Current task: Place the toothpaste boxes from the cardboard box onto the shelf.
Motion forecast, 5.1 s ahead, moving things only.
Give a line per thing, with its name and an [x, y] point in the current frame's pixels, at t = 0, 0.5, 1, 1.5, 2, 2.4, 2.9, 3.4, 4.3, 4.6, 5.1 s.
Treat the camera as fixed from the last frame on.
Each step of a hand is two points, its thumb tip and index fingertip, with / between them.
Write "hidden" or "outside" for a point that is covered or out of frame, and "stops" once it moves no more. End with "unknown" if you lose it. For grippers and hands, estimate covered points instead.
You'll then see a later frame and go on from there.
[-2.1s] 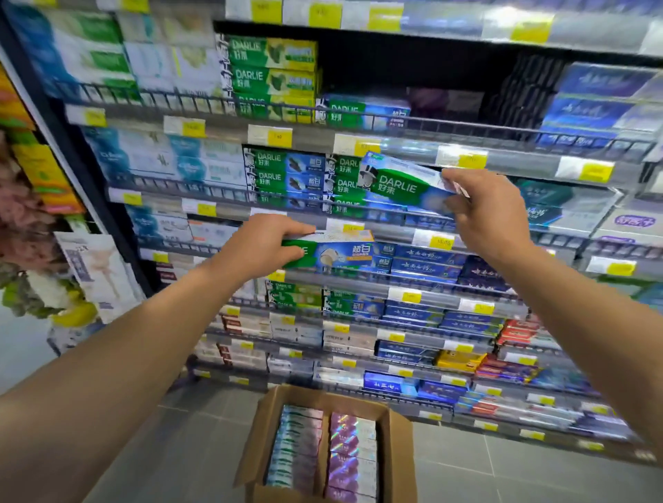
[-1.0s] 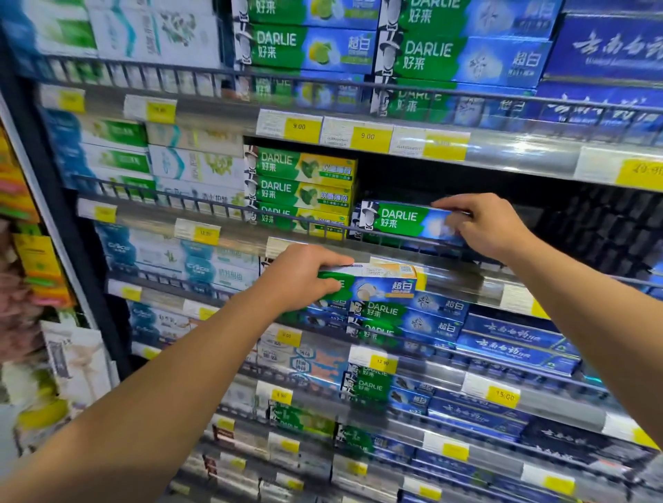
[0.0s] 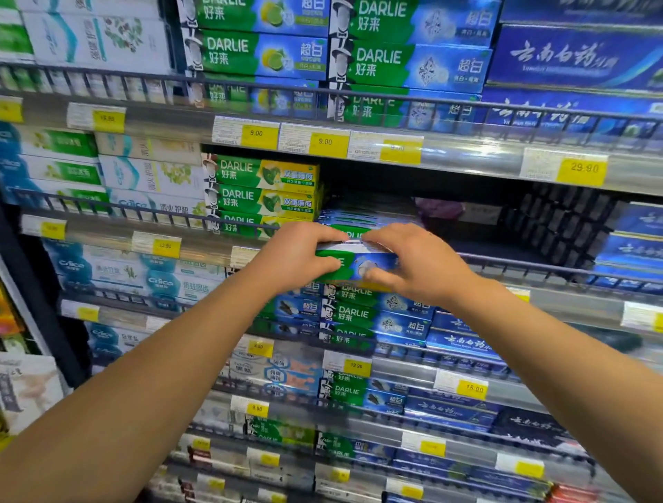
green and blue Darlie toothpaste box: [350, 262] [391, 229] [377, 226] [370, 225] [364, 232] [363, 237] [371, 242] stops
left hand: [341, 260]/[350, 233] [316, 240]/[312, 219] [301, 243]/[298, 221] [301, 247]/[299, 227] [343, 263]/[341, 218] [343, 275]/[339, 222] [346, 304]/[333, 250] outside/[304, 450] outside outside outside
right hand: [364, 271]/[365, 239] [411, 235]/[412, 210] [397, 227]/[396, 209] [389, 229]/[391, 209] [377, 256]/[383, 223] [373, 266]/[381, 223] [385, 313]/[400, 263] outside/[371, 460] outside outside outside

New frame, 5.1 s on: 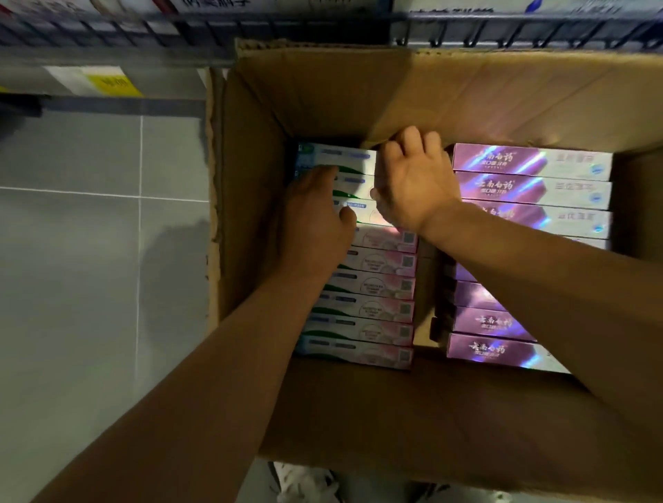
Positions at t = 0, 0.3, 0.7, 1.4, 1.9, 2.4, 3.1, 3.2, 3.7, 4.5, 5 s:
green and blue Darlie toothpaste box with pink edge: [354, 162] [378, 159] [435, 162] hidden hidden hidden hidden hidden hidden hidden hidden
green and blue Darlie toothpaste box with pink edge: [354, 188] [354, 188] [370, 186] hidden hidden hidden hidden hidden hidden hidden hidden
left hand: [345, 205]/[334, 170] [344, 200]/[334, 162] [366, 204]/[355, 167] unknown
right hand: [377, 191]/[394, 154] [418, 183]/[421, 158] [468, 186]/[478, 157] unknown

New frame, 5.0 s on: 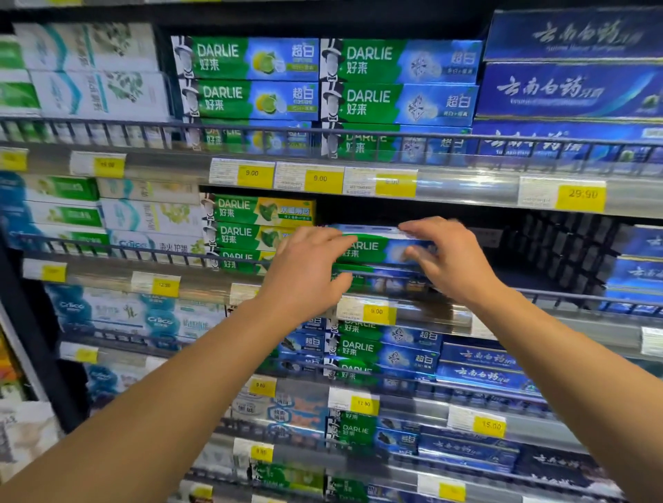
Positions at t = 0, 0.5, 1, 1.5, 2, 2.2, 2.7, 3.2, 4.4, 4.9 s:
green and blue Darlie toothpaste box with pink edge: outside outside outside outside outside outside outside outside outside [369, 449]
left hand: [349, 270]/[354, 231] [360, 291]/[359, 243] [335, 406]/[326, 360] outside outside outside outside outside outside outside/[281, 472]
right hand: [408, 251]/[401, 229] [393, 248]/[398, 221] [374, 410]/[382, 369] outside outside outside outside outside outside [433, 483]/[419, 445]

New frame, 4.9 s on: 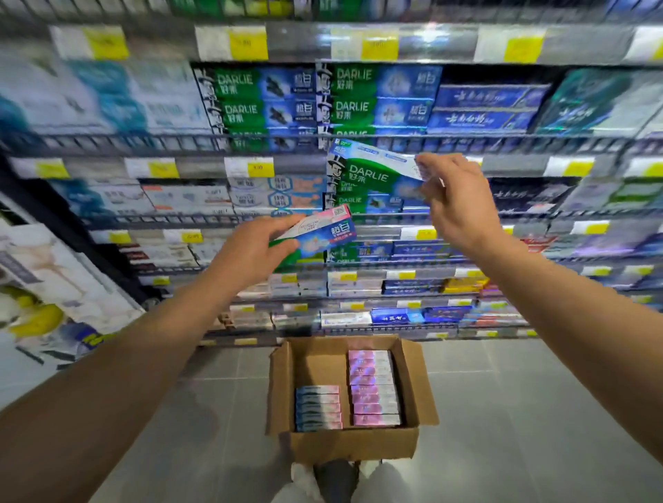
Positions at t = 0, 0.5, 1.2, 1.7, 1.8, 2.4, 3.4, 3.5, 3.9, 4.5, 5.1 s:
green and blue Darlie toothpaste box with pink edge: [381, 170] outside outside outside outside outside hidden hidden hidden hidden hidden
green and blue Darlie toothpaste box with pink edge: [313, 234] [322, 94] outside [302, 10] [300, 9] [295, 5] outside outside outside outside outside
left hand: [297, 241]/[303, 210] [297, 105]/[300, 68] [297, 4]/outside [287, 16]/outside [284, 14]/outside [281, 10]/outside outside outside [354, 1]/outside outside [355, 162]/[338, 125]
right hand: [435, 185]/[423, 162] [479, 1]/outside outside outside outside outside outside outside outside outside [386, 163]/[388, 122]

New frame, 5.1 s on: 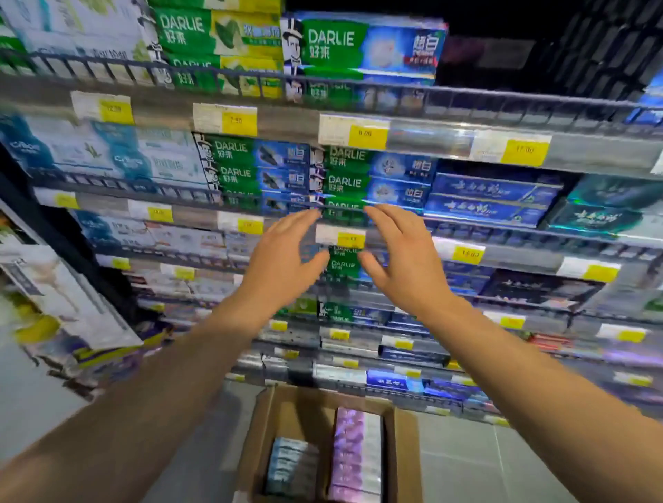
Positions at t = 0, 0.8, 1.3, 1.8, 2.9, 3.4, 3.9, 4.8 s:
green and blue Darlie toothpaste box with pink edge: [296, 446] [296, 446] [296, 446] [304, 433] [333, 394] [345, 351] [347, 285] [353, 28]
green and blue Darlie toothpaste box with pink edge: [294, 456] [294, 456] [294, 456] [298, 455] [309, 418] [291, 393] [256, 347] [238, 116]
left hand: [327, 246]/[317, 205] [286, 423]/[284, 405] [295, 448]/[293, 436] [294, 452]/[295, 442] [301, 425]/[301, 405] [278, 405]/[277, 374] [240, 354]/[247, 308] [226, 126]/[235, 80]
right hand: [360, 252]/[369, 210] [311, 425]/[316, 402] [308, 457]/[312, 441] [313, 447]/[314, 434] [352, 409]/[349, 392] [381, 376]/[370, 354] [395, 313]/[396, 297] [414, 22]/outside

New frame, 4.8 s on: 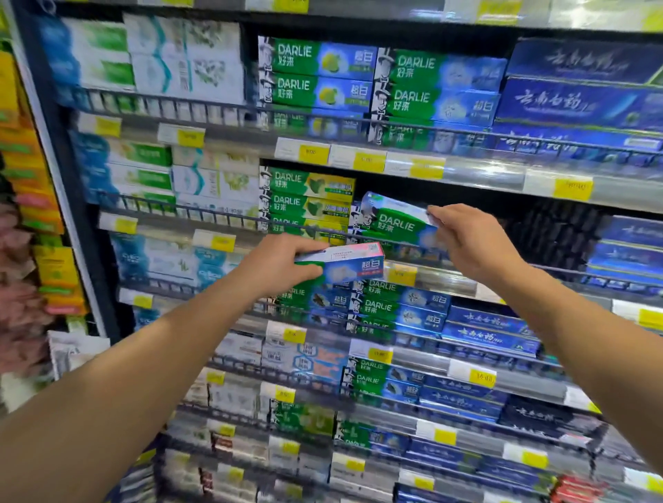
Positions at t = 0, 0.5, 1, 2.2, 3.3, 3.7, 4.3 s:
green and blue Darlie toothpaste box with pink edge: [404, 223] [395, 213] [394, 222] [389, 220] [412, 222] [422, 223] [422, 223]
green and blue Darlie toothpaste box with pink edge: [336, 264] [336, 252] [350, 259] [349, 258] [416, 215] [426, 210] [425, 205]
left hand: [322, 267]/[329, 241] [323, 256]/[331, 234] [336, 263]/[344, 240] [335, 262]/[343, 241] [407, 216]/[409, 197] [406, 216]/[411, 190] [384, 224]/[368, 177]
right hand: [439, 224]/[430, 210] [434, 215]/[422, 200] [420, 229]/[416, 213] [405, 235]/[405, 209] [435, 233]/[442, 198] [446, 224]/[463, 198] [460, 218]/[468, 206]

